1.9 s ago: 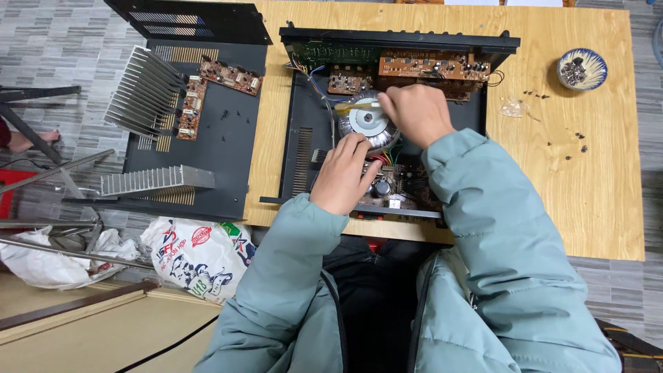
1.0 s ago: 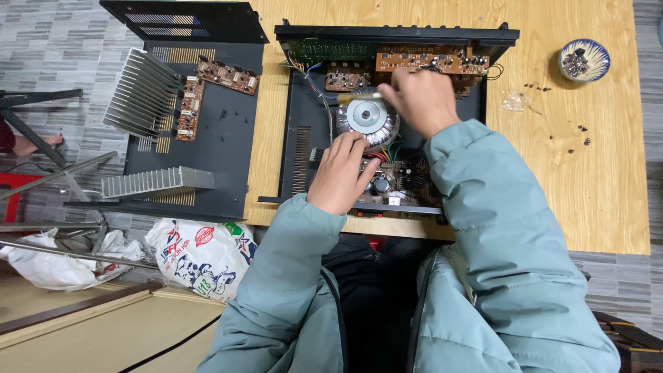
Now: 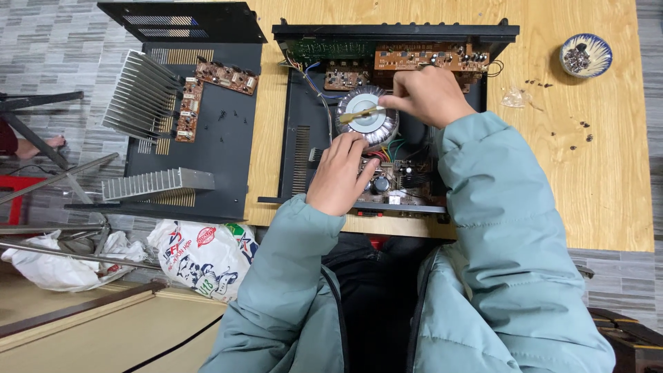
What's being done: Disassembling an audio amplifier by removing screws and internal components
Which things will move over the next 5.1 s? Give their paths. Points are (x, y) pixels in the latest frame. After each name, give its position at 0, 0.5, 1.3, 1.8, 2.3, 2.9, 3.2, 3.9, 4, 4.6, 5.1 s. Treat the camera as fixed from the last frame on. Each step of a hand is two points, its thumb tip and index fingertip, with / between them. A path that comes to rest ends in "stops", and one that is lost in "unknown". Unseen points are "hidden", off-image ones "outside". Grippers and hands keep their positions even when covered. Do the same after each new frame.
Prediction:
small brush with white handle and yellowish head: (377, 108) (380, 102) (385, 88) (392, 83) (384, 92) (388, 85) (387, 86) (379, 92) (388, 83) (378, 97) (384, 112)
left hand: (376, 160)/(367, 145) (375, 161)/(367, 145) (376, 162)/(367, 146) (376, 162)/(367, 144) (376, 162)/(367, 144) (375, 162)/(367, 149) (375, 162)/(367, 149) (375, 162)/(367, 148) (376, 162)/(367, 145) (375, 161)/(367, 143) (375, 161)/(361, 124)
right hand: (380, 100)/(405, 96) (383, 95)/(407, 95) (389, 79)/(412, 79) (395, 77)/(417, 79) (387, 84)/(408, 92) (393, 82)/(411, 84) (394, 80)/(407, 85) (385, 86)/(402, 86) (391, 79)/(412, 80) (383, 87)/(407, 95) (393, 98)/(411, 106)

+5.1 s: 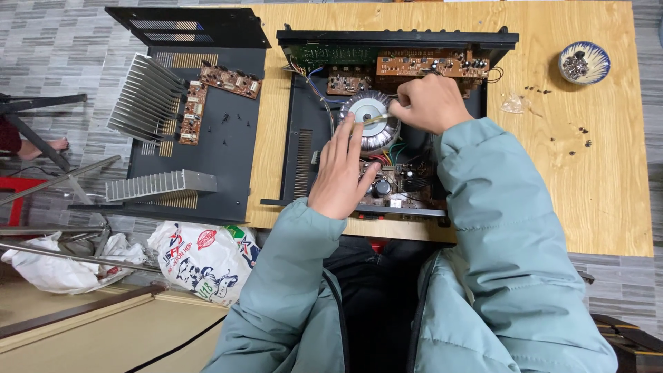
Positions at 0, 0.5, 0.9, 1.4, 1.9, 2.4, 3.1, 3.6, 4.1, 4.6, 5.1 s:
small brush with white handle and yellowish head: (385, 116) (385, 113) (384, 114) (383, 119) (387, 106) (387, 109) (384, 117) (388, 115) (384, 118) (384, 111) (382, 98)
left hand: (377, 164)/(363, 127) (378, 166)/(367, 142) (378, 166)/(367, 145) (377, 167)/(367, 150) stops
right hand: (394, 102)/(412, 110) (375, 108)/(404, 112) (381, 105)/(407, 107) (377, 110)/(402, 111) (379, 101)/(406, 100) (382, 104)/(407, 101) (375, 112)/(401, 106) (378, 109)/(406, 104) (379, 111)/(403, 105) (378, 101)/(404, 102) (388, 94)/(398, 96)

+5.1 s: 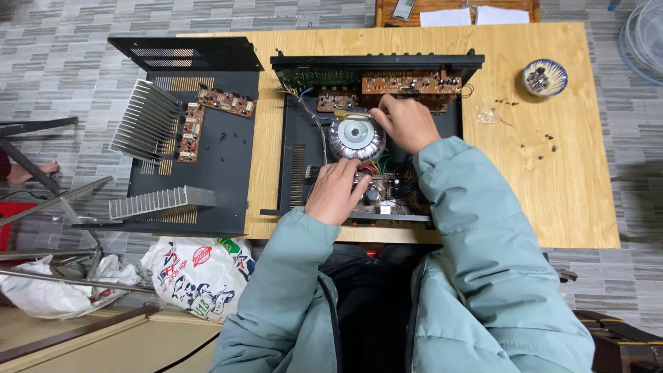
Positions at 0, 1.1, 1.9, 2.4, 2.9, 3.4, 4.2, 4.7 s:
small brush with white handle and yellowish head: (369, 115) (387, 158) (402, 140) (386, 150) (394, 132) (374, 155) (381, 141) (385, 140)
right hand: (374, 111)/(383, 113) (406, 169)/(396, 156) (418, 159)/(413, 146) (406, 167)/(396, 152) (410, 160)/(400, 133) (398, 167)/(382, 148) (402, 166)/(385, 142) (402, 162)/(387, 138)

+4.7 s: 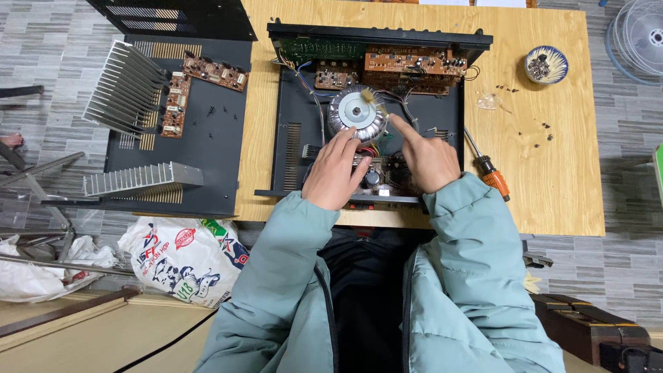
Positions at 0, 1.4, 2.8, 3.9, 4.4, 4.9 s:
small brush with white handle and yellowish head: (388, 119) (370, 133) (380, 129) (384, 126) (361, 132) (381, 123)
right hand: (405, 143)/(390, 117) (398, 148)/(383, 131) (399, 147)/(393, 140) (403, 144)/(398, 137) (382, 144)/(381, 142) (399, 144)/(400, 142)

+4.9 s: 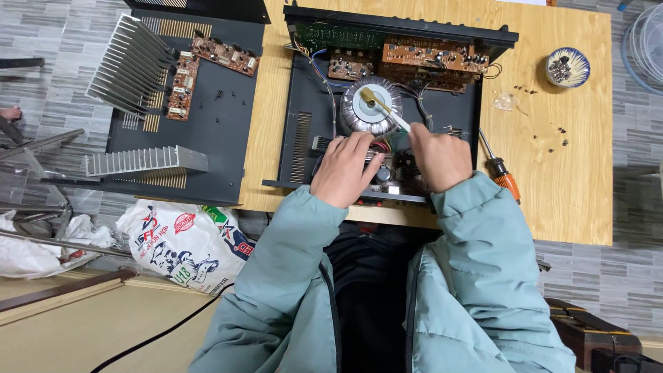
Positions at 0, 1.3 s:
small brush with white handle and yellowish head: (395, 116) (403, 147)
right hand: (412, 139)/(413, 137) (430, 156)/(421, 153)

